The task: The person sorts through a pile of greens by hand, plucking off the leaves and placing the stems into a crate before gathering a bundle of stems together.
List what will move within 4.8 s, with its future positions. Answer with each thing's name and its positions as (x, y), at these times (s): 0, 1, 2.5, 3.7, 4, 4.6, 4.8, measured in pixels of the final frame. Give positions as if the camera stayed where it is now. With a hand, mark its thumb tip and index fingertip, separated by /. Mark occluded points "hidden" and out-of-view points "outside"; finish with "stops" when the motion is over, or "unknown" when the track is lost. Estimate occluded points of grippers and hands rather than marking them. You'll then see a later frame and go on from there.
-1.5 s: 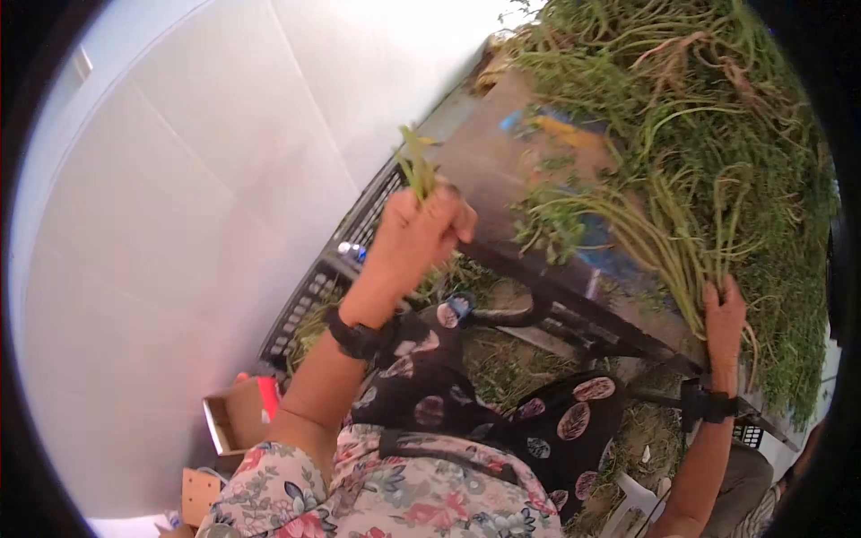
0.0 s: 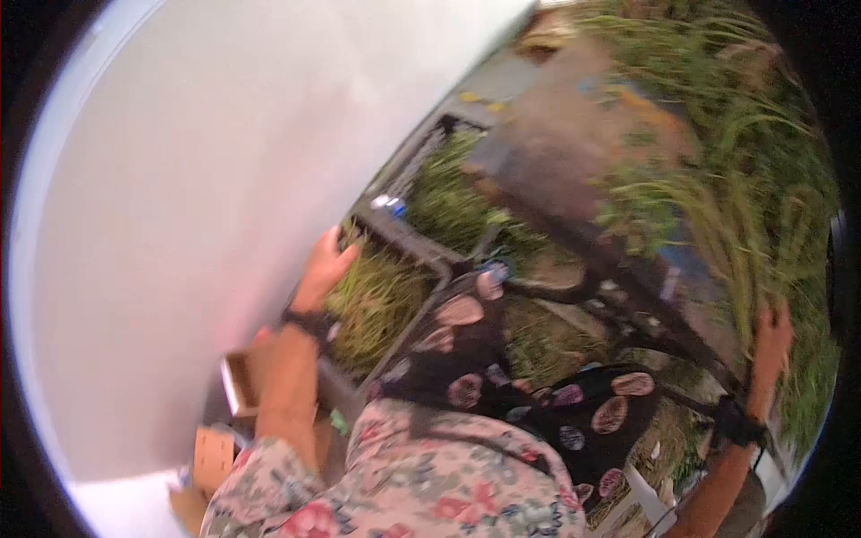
bunch of leafy green stems: (733, 249) (722, 224) (811, 225) hidden hidden (493, 262) (534, 321)
left hand: (356, 244)/(345, 231) (773, 292)/(767, 276) (717, 346)/(747, 333) (730, 331)/(757, 314) (728, 337)/(752, 331) (575, 420)/(589, 383) (543, 441)/(543, 439)
right hand: (765, 306)/(778, 298) (768, 325)/(775, 304) (815, 324)/(812, 315) unknown

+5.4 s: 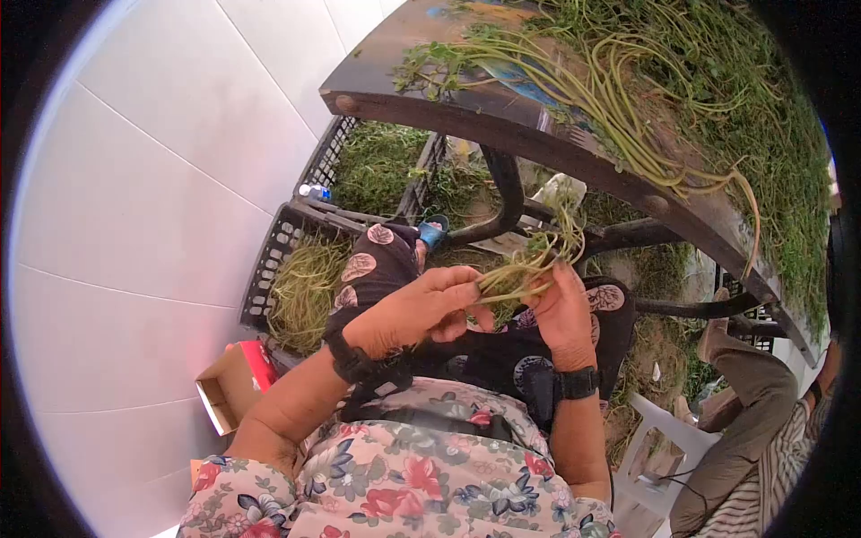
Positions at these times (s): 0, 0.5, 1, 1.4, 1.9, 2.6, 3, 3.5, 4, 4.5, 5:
bunch of leafy green stems: (527, 266) (524, 252) (521, 251) (528, 236) (533, 254) (531, 259) (546, 242) (540, 237) (547, 239) (568, 235) (580, 257)
left hand: (479, 287)/(488, 298) (485, 280)/(495, 276) (481, 274)/(486, 270) (485, 254)/(495, 262) (507, 290)/(510, 299) (506, 291)/(504, 293) (504, 260)/(508, 260) (507, 247)/(507, 247) (509, 254)/(507, 247) (505, 251)/(503, 237) (513, 281)/(516, 281)
right hand: (562, 259)/(545, 256) (567, 260)/(554, 254) (578, 256)/(560, 258) (567, 250)/(541, 259) (535, 266)/(527, 264) (573, 261)/(560, 256) (566, 256)/(551, 258) (563, 252)/(551, 275) (574, 249)/(566, 255) (576, 249)/(569, 267) (585, 248)/(578, 245)

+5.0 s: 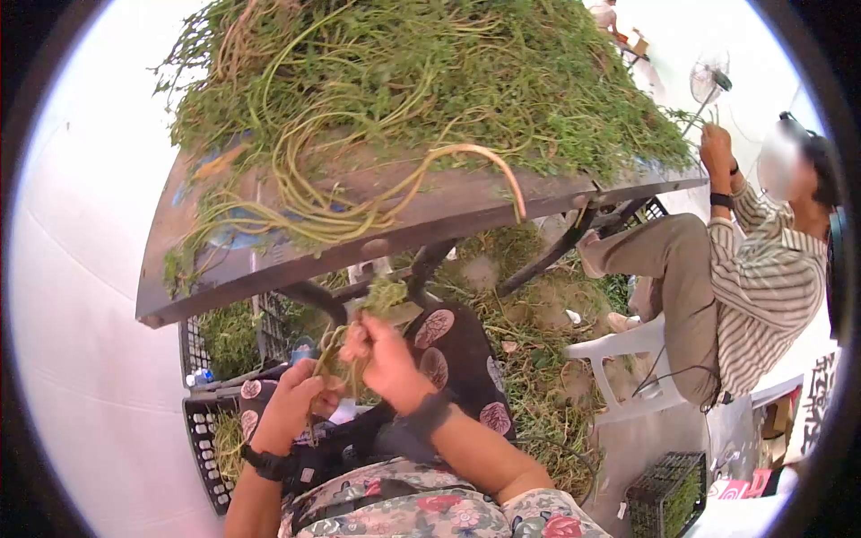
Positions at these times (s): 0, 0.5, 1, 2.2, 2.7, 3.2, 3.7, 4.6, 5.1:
bunch of leafy green stems: (363, 323) (395, 320) (359, 335) (359, 323) (373, 332) (370, 322) (374, 333) (381, 343) (364, 341)
thin brownish stalk scrap: hidden hidden hidden hidden hidden hidden hidden (279, 375) (329, 389)
left hand: (324, 377)/(327, 375) (282, 363)/(279, 370) (331, 408)/(340, 395) (323, 354)/(332, 355) (322, 374)/(325, 376) (322, 360)/(321, 355) (332, 378)/(346, 381) (240, 342)/(247, 342) (309, 360)/(323, 357)
right hand: (366, 312)/(357, 315) (401, 319)/(393, 317) (342, 339)/(342, 347) (326, 346)/(320, 361) (368, 325)/(355, 330) (339, 342)/(334, 349) (356, 336)/(354, 333) (371, 340)/(369, 348) (352, 350)/(350, 348)

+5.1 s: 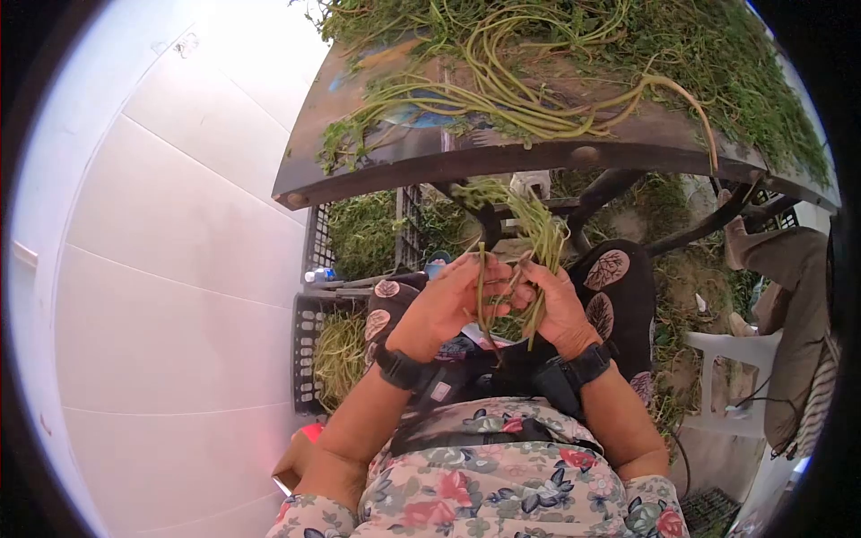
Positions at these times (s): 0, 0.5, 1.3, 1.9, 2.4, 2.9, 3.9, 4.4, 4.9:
bunch of leafy green stems: (543, 256) (558, 254) (553, 261) (526, 275) (521, 258) (499, 258) (447, 261) (454, 256) (495, 251)
thin brownish stalk scrap: (482, 303) (467, 315) (440, 270) (489, 261) (638, 266) (618, 313) hidden hidden hidden
left hand: (480, 264)/(495, 264) (478, 289)/(484, 290) (442, 272)/(454, 271) (498, 224)/(522, 225) (640, 289)/(649, 260) (472, 287)/(489, 288) (453, 264)/(467, 260) (459, 276)/(476, 267) (497, 314)/(509, 321)
right hand: (527, 264)/(523, 261) (545, 253)/(540, 255) (539, 262)/(534, 263) (513, 277)/(509, 291) (508, 279)/(503, 294) (490, 292)/(481, 304) (651, 260)/(636, 254) (490, 345)/(489, 331) (472, 280)/(462, 286)

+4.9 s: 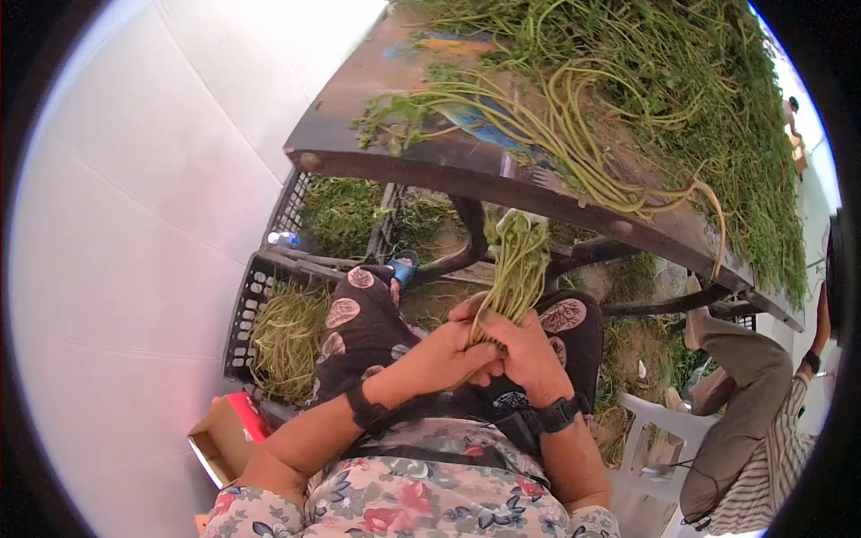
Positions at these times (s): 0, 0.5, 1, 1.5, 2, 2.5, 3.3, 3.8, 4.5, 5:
bunch of leafy green stems: (511, 289) (539, 303) (554, 285) (515, 307) (502, 304) (475, 284) (469, 294) (462, 316) (452, 338) (462, 346)
left hand: (494, 350)/(501, 357) (495, 359)/(495, 364) (417, 296)/(422, 274) (465, 301)/(482, 284) (454, 294)/(465, 281) (434, 293)/(432, 276) (462, 318)/(466, 318) (457, 325)/(462, 330) (450, 333)/(439, 357) (450, 326)/(432, 355)
right hand: (485, 312)/(468, 314) (531, 298)/(520, 291) (580, 281)/(567, 277) (530, 299)/(507, 288) (543, 292)/(525, 278) (585, 314)/(571, 306) (525, 321)/(527, 307) (580, 294)/(574, 285) (514, 326)/(513, 311) (563, 278)/(557, 267)

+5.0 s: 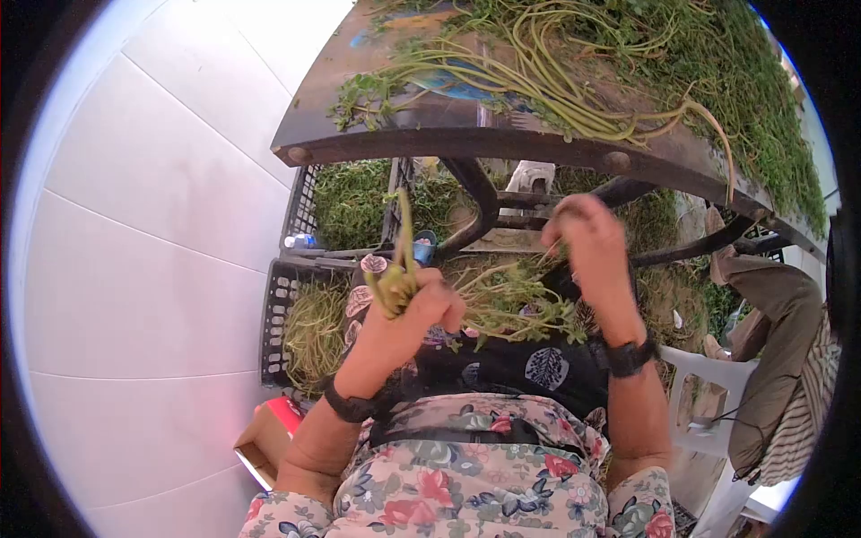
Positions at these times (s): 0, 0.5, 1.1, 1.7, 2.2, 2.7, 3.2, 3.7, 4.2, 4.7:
bunch of leafy green stems: (464, 303) (464, 308) (461, 300) (464, 305) (457, 272) (475, 281) (461, 288) (476, 291) (459, 277) (470, 278)
left hand: (446, 282)/(437, 316) (440, 285)/(428, 318) (408, 258)/(412, 299) (414, 256)/(415, 300) (395, 236)/(403, 270) (440, 275)/(440, 301) (436, 271)/(443, 290) (432, 264)/(442, 294) (400, 251)/(415, 282) (406, 254)/(426, 280)
right hand: (565, 220)/(558, 210) (528, 275)/(524, 262) (585, 233)/(578, 226) (529, 266)/(525, 256) (625, 257)/(615, 246) (560, 267)/(553, 254) (545, 305)/(538, 290) (613, 248)/(606, 242) (588, 281)/(577, 282) (527, 315)/(513, 302)

